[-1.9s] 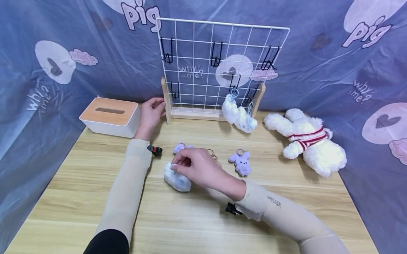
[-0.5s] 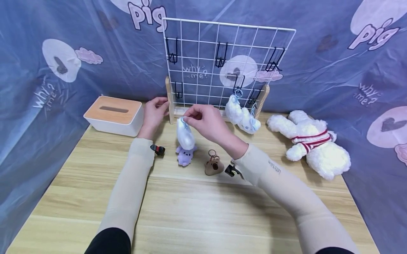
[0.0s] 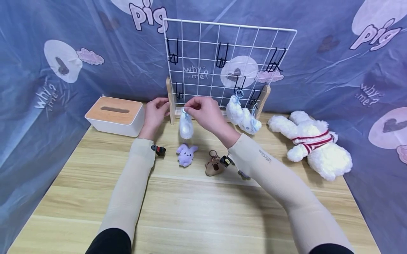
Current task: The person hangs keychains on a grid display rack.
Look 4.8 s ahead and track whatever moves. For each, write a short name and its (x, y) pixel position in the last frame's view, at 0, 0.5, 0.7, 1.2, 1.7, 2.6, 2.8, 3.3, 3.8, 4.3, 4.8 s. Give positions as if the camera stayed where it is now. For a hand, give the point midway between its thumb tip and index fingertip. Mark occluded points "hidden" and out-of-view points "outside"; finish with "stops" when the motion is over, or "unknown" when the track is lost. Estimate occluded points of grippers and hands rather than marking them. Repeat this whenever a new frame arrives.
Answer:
white cloud plush keychain: (186, 127) (184, 120) (182, 119) (180, 117) (182, 116) stops
right hand: (188, 108) (186, 102) (185, 101) (182, 99) (184, 96) (184, 95) (184, 95) (185, 96) (192, 98) (201, 103) (210, 111)

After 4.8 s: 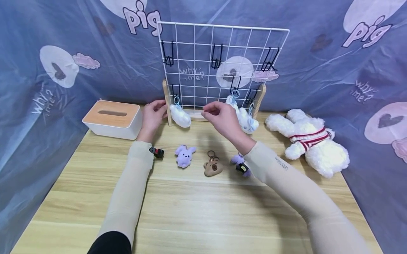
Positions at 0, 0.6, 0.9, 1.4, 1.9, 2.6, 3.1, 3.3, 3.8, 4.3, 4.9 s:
purple bunny plush keychain: (242, 164) (242, 164) (242, 164) (242, 164) (242, 164) (242, 164) (245, 167) (245, 167) (245, 167) (245, 168) (247, 171)
right hand: (207, 111) (228, 122) (239, 128) (246, 139) (248, 145) (248, 152) (248, 154) (248, 153) (248, 154) (245, 152) (240, 158)

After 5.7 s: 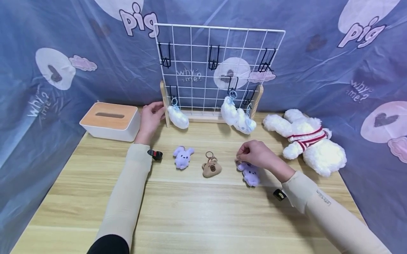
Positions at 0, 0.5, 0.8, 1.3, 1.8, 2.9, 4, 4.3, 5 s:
purple bunny plush keychain: (250, 175) (252, 178) (253, 177) (251, 170) (249, 158) (255, 129) (265, 99) (265, 93) (259, 87)
right hand: (242, 159) (245, 164) (245, 161) (249, 150) (258, 141) (272, 112) (283, 73) (284, 67) (276, 64)

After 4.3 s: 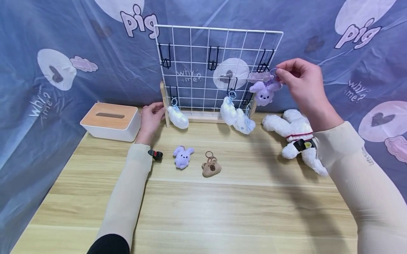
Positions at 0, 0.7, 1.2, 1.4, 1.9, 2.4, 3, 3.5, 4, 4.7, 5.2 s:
purple bunny plush keychain: (264, 93) (258, 88) stops
right hand: (282, 68) (274, 64) (271, 63) (271, 63) (271, 67) (277, 70) (271, 88) (255, 106) (239, 123) (228, 136) (223, 141)

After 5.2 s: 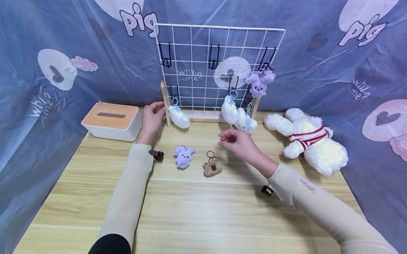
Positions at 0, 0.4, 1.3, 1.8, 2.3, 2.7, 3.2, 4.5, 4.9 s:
right hand: (224, 141) (219, 145) (215, 150) (214, 154) (213, 155) (213, 156) (214, 156) (216, 154) (217, 151)

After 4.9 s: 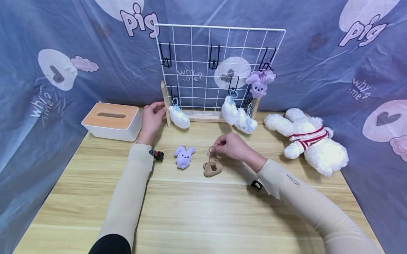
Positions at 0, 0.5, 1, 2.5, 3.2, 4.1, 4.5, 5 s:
brown capybara keychain: (213, 169) (212, 163) (210, 156) (208, 134) (208, 119) (207, 101) (211, 93) (213, 87)
right hand: (218, 151) (217, 147) (215, 141) (214, 118) (214, 101) (214, 78) (217, 67) (220, 62)

